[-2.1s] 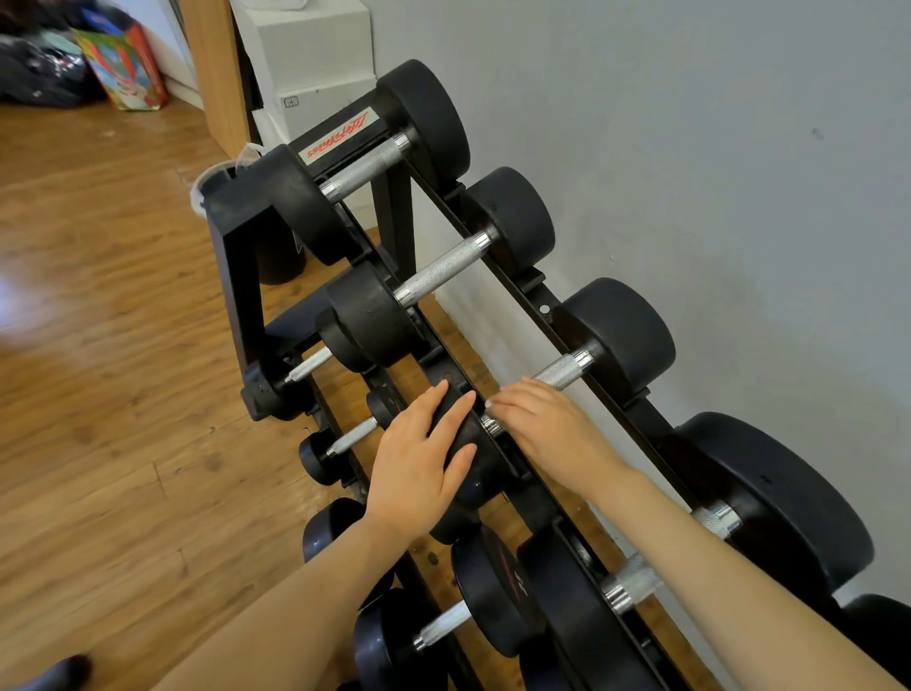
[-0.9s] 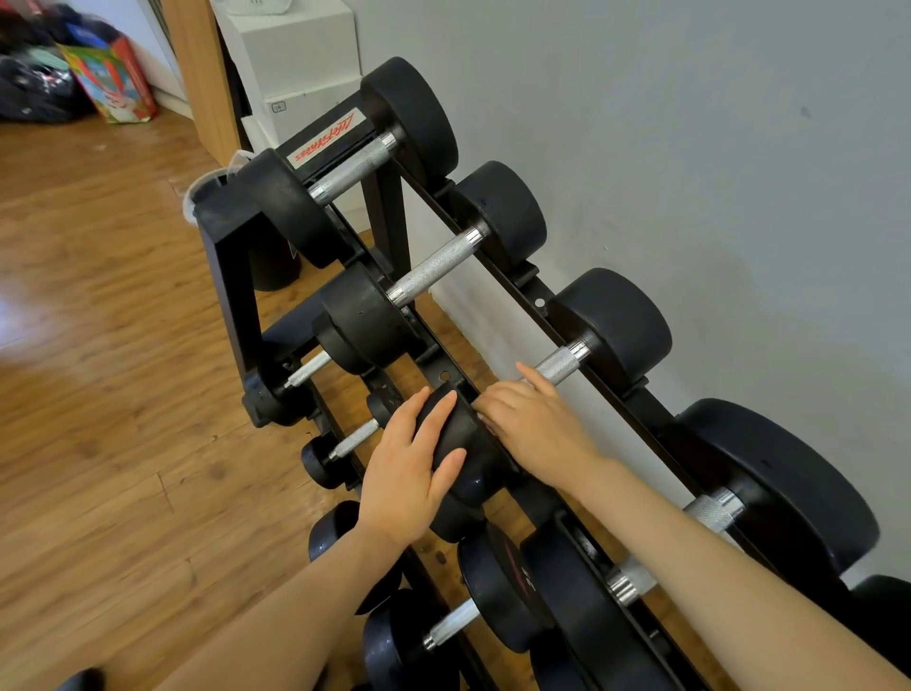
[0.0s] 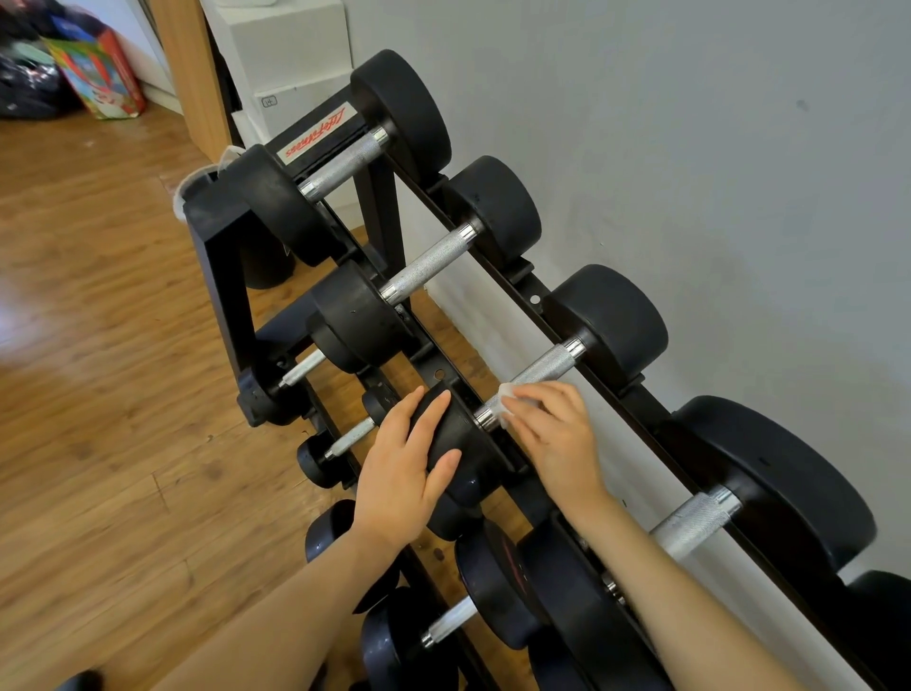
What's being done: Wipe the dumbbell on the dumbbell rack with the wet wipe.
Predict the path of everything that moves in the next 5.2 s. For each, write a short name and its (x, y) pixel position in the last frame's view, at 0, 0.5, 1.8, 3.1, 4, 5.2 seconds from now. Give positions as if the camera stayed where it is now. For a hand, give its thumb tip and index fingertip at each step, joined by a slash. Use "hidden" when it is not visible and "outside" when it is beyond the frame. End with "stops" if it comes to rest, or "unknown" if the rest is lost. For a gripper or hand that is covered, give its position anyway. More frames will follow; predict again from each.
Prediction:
small white wet wipe: (505, 393) (495, 412) hidden (659, 520) (700, 502) (689, 505)
left hand: (455, 444)/(440, 390) (454, 442)/(439, 389) (455, 443)/(440, 390) (534, 538)/(527, 472) (621, 578)/(598, 522) (621, 590)/(603, 541)
right hand: (507, 411)/(508, 388) (491, 434)/(491, 420) (499, 423)/(488, 391) (660, 536)/(661, 504) (692, 532)/(701, 495) (682, 540)/(700, 495)

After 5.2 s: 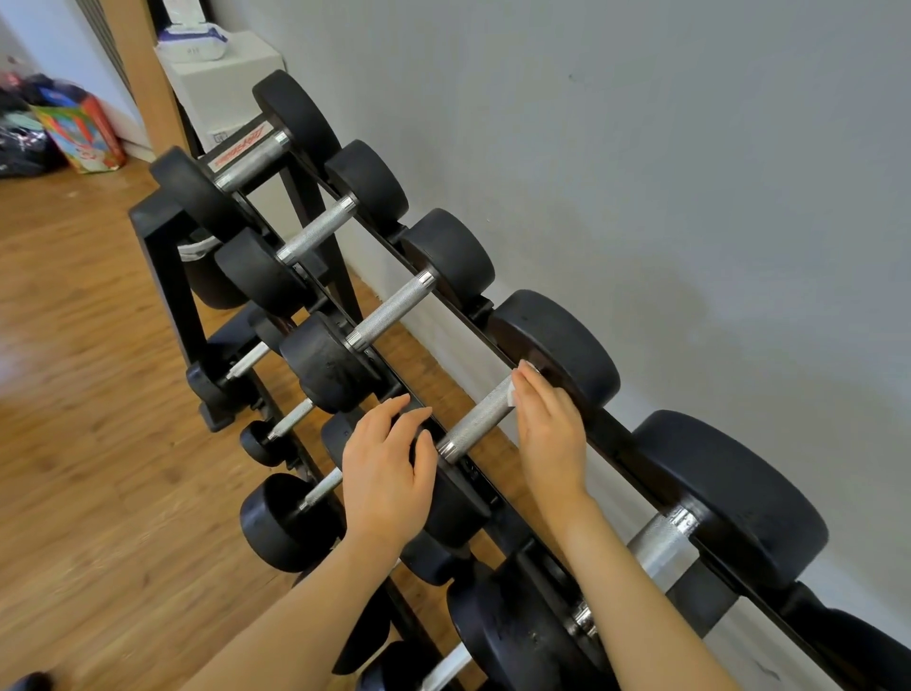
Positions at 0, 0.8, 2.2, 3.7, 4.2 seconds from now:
small white wet wipe: (514, 389) (487, 399) (518, 392) (520, 388) (526, 390)
right hand: (513, 421)/(519, 378) (488, 397)/(487, 377) (500, 405)/(509, 378) (515, 392)/(527, 375) (518, 396)/(526, 380)

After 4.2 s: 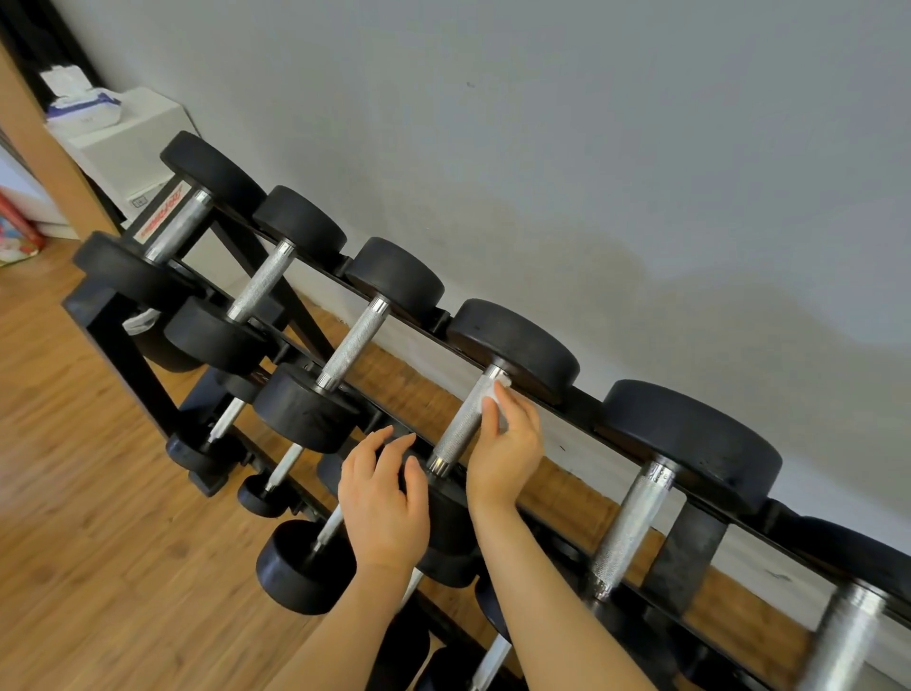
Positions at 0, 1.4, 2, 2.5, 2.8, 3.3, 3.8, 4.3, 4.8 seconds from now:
small white wet wipe: (497, 390) (491, 404) (479, 421) (493, 405) (473, 405) (464, 408) (475, 391) (457, 406) (458, 396)
right hand: (491, 398)/(496, 381) (487, 407)/(494, 391) (475, 425)/(476, 406) (490, 405)/(489, 384) (475, 418)/(469, 402) (468, 431)/(464, 413) (481, 424)/(472, 386) (479, 445)/(460, 406) (473, 428)/(460, 400)

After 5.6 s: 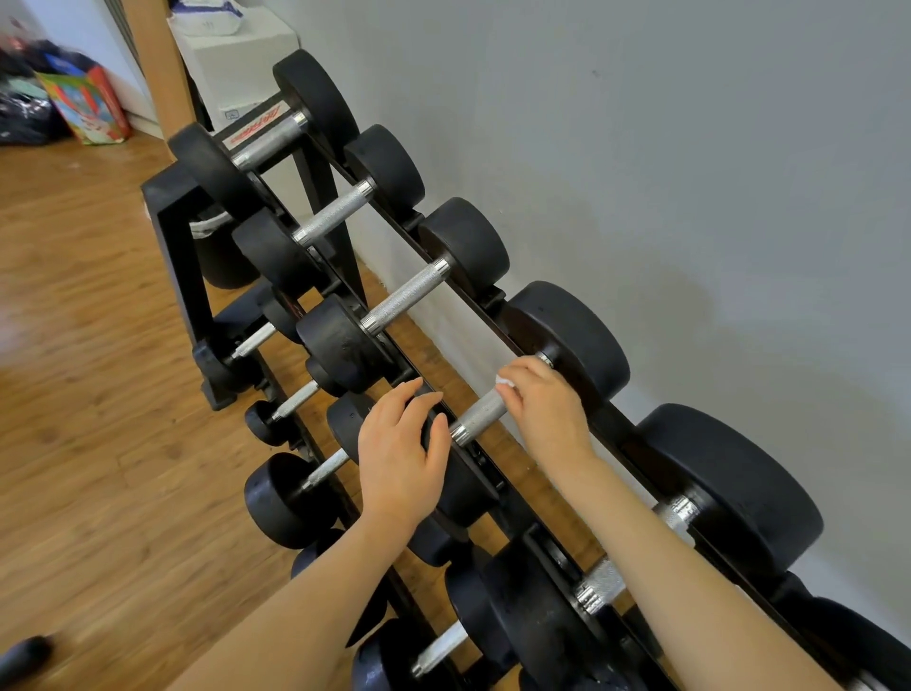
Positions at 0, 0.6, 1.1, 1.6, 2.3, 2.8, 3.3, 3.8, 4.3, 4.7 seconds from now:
small white wet wipe: (504, 382) (505, 370) (479, 400) (470, 406) (495, 396) (493, 398) (499, 408) (503, 411) (491, 430) (482, 437)
right hand: (501, 380)/(501, 370) (501, 367)/(506, 365) (477, 402)/(479, 394) (474, 412)/(471, 395) (492, 409)/(498, 386) (494, 416)/(496, 393) (499, 415)/(500, 395) (500, 419)/(502, 396) (487, 431)/(487, 413) (480, 438)/(482, 419)

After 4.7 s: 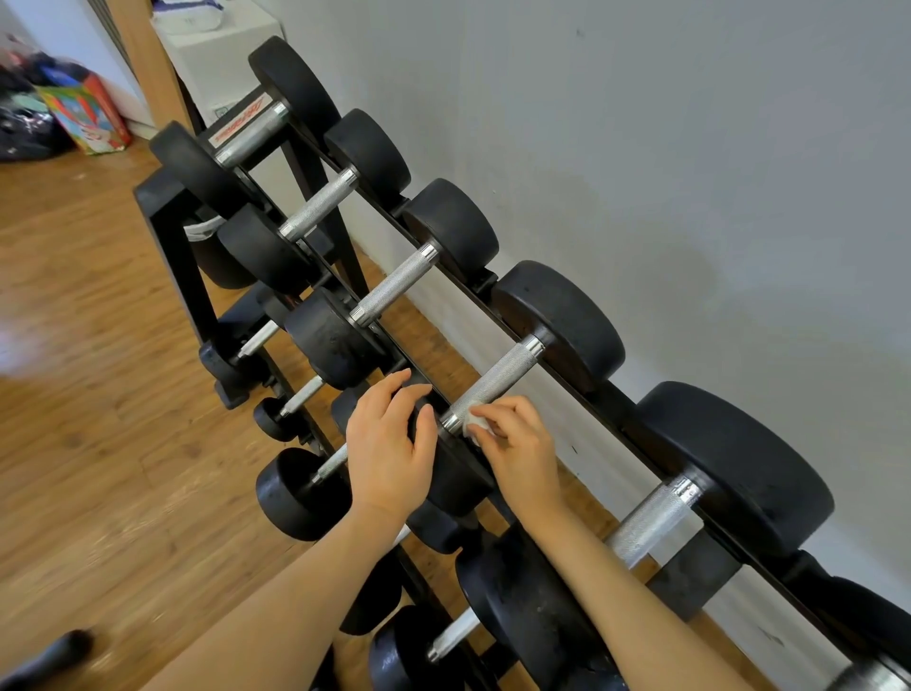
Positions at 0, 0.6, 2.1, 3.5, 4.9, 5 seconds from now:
small white wet wipe: (475, 425) (468, 428) (474, 397) (575, 478) (682, 512) (683, 511)
left hand: (422, 402)/(428, 386) (422, 409)/(407, 376) (413, 434)/(396, 388) (434, 496)/(423, 440) (585, 591)/(569, 542) (583, 592)/(569, 546)
right hand: (474, 426)/(474, 407) (467, 434)/(465, 412) (464, 416)/(466, 392) (580, 498)/(581, 488) (687, 523)/(692, 503) (685, 520)/(689, 498)

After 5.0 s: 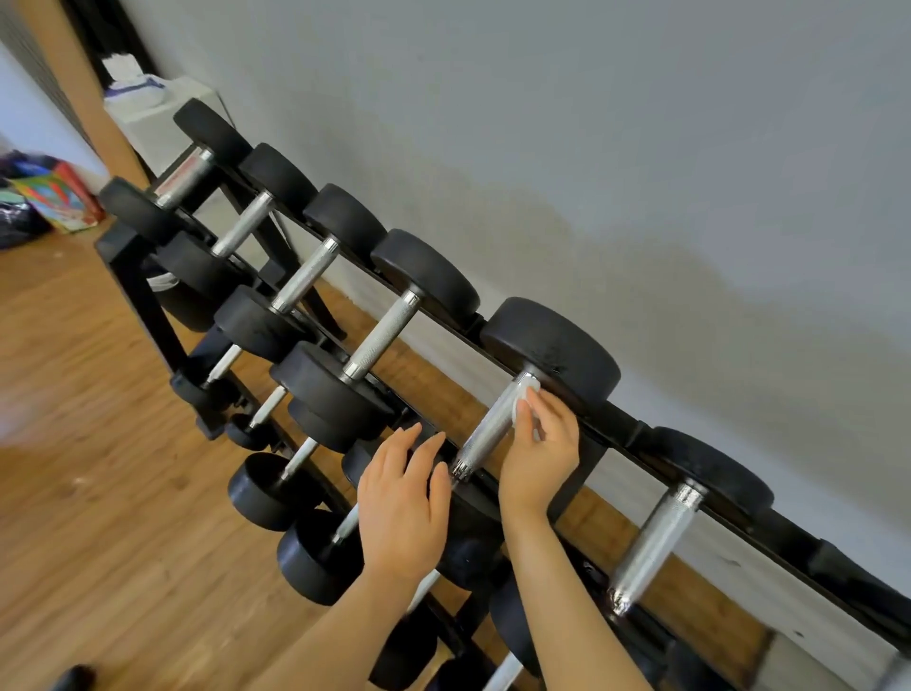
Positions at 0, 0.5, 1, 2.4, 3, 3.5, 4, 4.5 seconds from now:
small white wet wipe: (524, 396) (526, 398) (516, 395) (505, 387) (486, 417) (490, 407) (468, 439) (497, 408)
right hand: (524, 403)/(528, 386) (530, 400)/(535, 381) (510, 405)/(511, 387) (501, 410)/(508, 384) (496, 441)/(487, 416) (496, 435)/(493, 406) (471, 449)/(468, 438) (503, 425)/(501, 400)

